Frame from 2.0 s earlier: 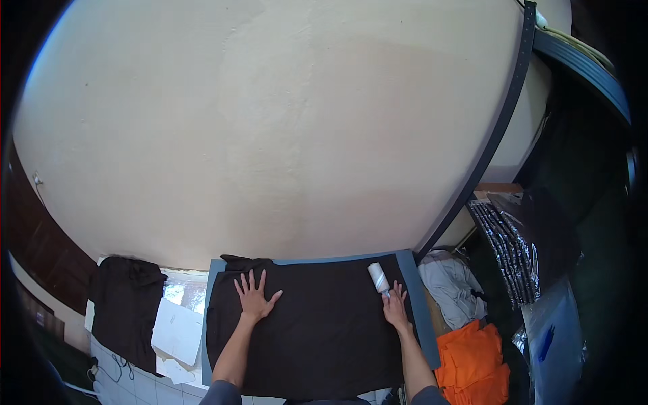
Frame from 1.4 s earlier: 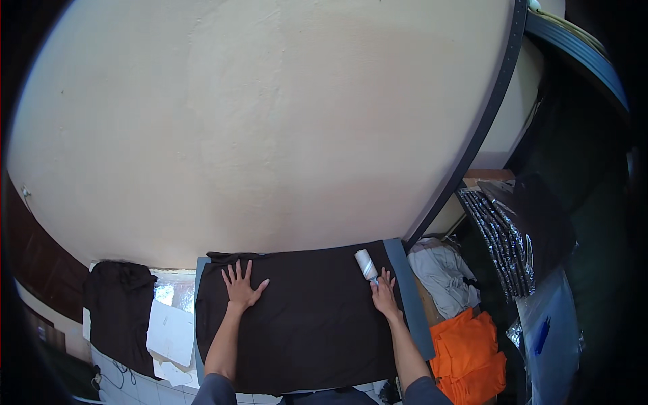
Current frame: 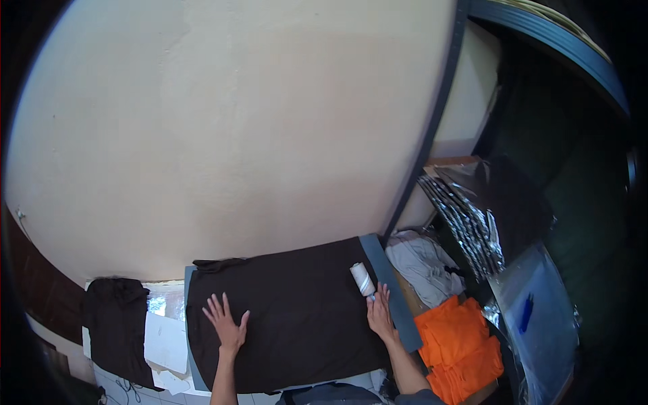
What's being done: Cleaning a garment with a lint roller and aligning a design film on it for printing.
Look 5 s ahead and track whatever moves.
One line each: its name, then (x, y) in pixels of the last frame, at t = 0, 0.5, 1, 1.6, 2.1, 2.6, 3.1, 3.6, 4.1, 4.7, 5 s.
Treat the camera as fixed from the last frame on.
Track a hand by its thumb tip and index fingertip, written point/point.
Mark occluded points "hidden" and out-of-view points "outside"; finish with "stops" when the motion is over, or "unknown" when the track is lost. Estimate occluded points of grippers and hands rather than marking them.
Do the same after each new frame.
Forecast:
white lint roller: (363, 281) (382, 298) (387, 302) (406, 309) (412, 315) (420, 315) (424, 313) (430, 308) (424, 318) stops
right hand: (369, 300)/(377, 288) (382, 316)/(392, 307) (381, 322)/(388, 319) (394, 332)/(403, 327) (395, 339)/(410, 331) (400, 338)/(412, 331) (405, 338)/(416, 329) (410, 336)/(422, 328) (409, 344)/(421, 337) stops

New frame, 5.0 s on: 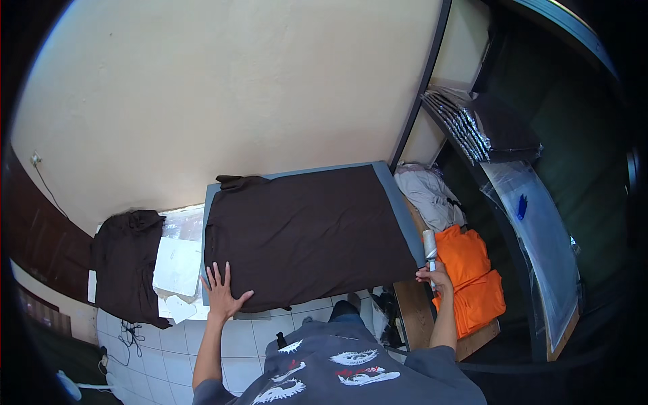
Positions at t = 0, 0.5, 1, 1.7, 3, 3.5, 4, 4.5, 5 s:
white lint roller: (430, 248) (437, 241) (316, 263) (407, 229) (370, 204) (268, 250) (352, 200) (302, 193) (228, 213)
left hand: (253, 294)/(225, 264) (255, 286)/(222, 256) (260, 275)/(237, 252) (260, 275)/(236, 252) (256, 258)/(237, 237) (247, 228)/(233, 211) (244, 228)/(226, 211) (221, 201)/(214, 201) (224, 203)/(219, 205)
right hand: (417, 273)/(427, 266) (424, 258)/(431, 264) (326, 284)/(332, 280) (406, 246)/(411, 246) (374, 222)/(378, 221) (285, 269)/(287, 260) (357, 218)/(362, 218) (315, 210)/(317, 205) (245, 220)/(244, 214)

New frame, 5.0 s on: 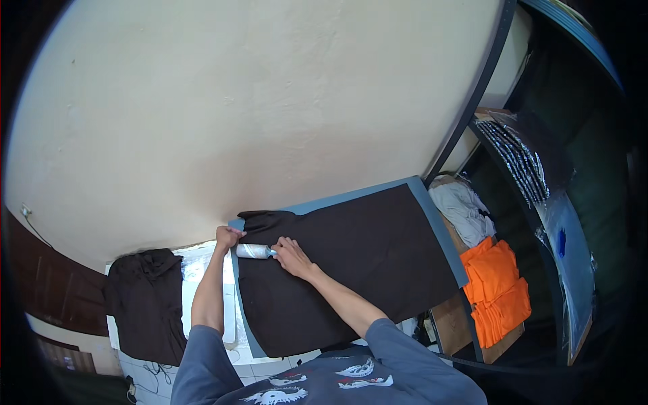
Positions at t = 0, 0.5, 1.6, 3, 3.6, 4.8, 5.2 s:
white lint roller: (255, 251) (258, 294) (337, 271) (414, 252) (380, 300) (453, 285) (376, 290)
left hand: (243, 233)/(238, 235) (241, 233)/(236, 236) (278, 276)/(258, 260) (314, 319)/(284, 297) (322, 324)/(292, 301) (295, 327)/(262, 312) unknown
right hand: (277, 257)/(273, 250) (283, 299)/(277, 292) (349, 293)/(353, 288) (418, 271)/(422, 270) (392, 317)/(396, 312) (453, 302)/(452, 306) (386, 313)/(388, 310)

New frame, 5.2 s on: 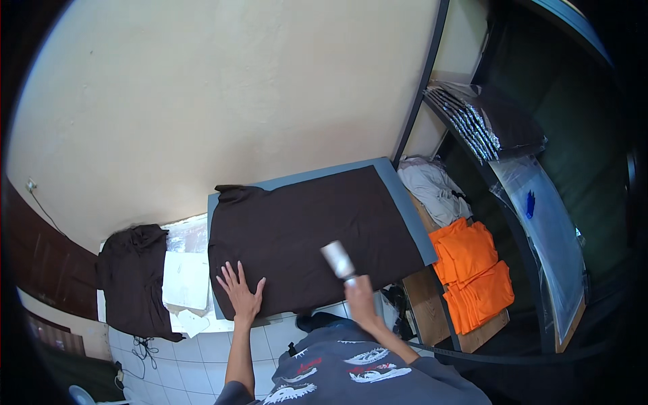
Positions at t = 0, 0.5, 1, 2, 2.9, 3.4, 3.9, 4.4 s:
white lint roller: (339, 262) (362, 239) (325, 239) (281, 258) (323, 257) (413, 222) (380, 231) (399, 220)
dark brown T-shirt: (313, 242) (313, 242) (313, 242) (313, 242) (313, 242) (313, 242) (305, 242) (298, 226)
right hand: (349, 286)/(352, 284) (372, 259)/(377, 257) (336, 259)/(341, 260) (299, 272)/(304, 269) (339, 273)/(344, 267) (416, 242)/(419, 241) (388, 248)/(392, 236) (395, 235)/(405, 237)

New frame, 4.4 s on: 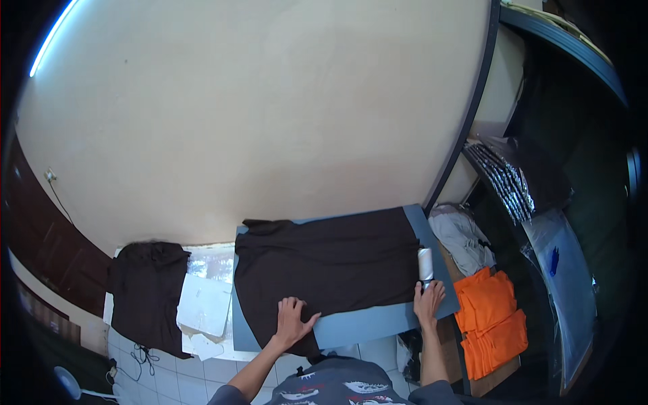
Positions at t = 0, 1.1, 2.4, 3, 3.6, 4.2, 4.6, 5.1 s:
white lint roller: (425, 267) (465, 259) (467, 242) (450, 274) (447, 278) (437, 267) (413, 274) (411, 258)
dark brown T-shirt: (326, 267) (334, 267) (333, 263) (331, 279) (333, 279) (335, 277) (333, 275) (335, 266)
left hand: (314, 312)/(303, 303) (299, 320)/(303, 314) (300, 304)/(299, 302) (306, 343)/(304, 337) (353, 323)/(356, 305) (354, 332)/(355, 305) (354, 333)/(346, 297) unknown
right hand: (420, 283)/(429, 284) (440, 274)/(451, 273) (449, 269)/(460, 266) (443, 305)/(453, 299) (445, 307)/(447, 300) (432, 289)/(442, 288) (412, 289)/(421, 280) (409, 272)/(420, 267)

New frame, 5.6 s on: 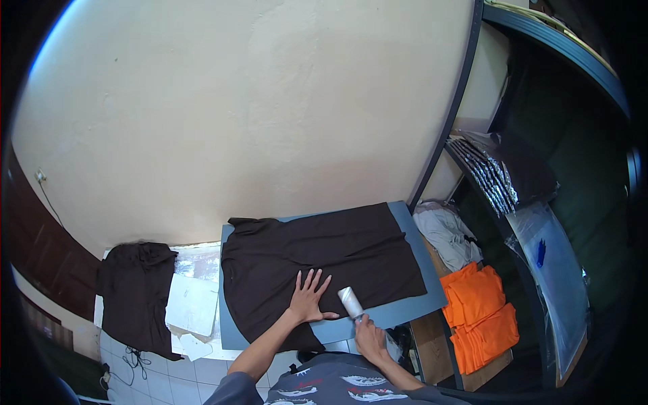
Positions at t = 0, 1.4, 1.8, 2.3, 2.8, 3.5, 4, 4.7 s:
white lint roller: (352, 305) (429, 284) (324, 298) (265, 321) (363, 292) (407, 292) (335, 320) (332, 302)
left hand: (338, 317)/(329, 277) (349, 347)/(348, 316) (258, 310)/(249, 291) (248, 310)/(244, 291) (290, 316)/(278, 297) (304, 334)/(275, 305) (322, 336)/(300, 306) (292, 301)/(276, 280)
right hand: (356, 323)/(365, 322) (428, 305)/(430, 301) (343, 315)/(342, 307) (289, 327)/(285, 320) (374, 314)/(379, 301) (407, 314)/(419, 299) (343, 340)/(352, 336) (344, 324)/(352, 322)

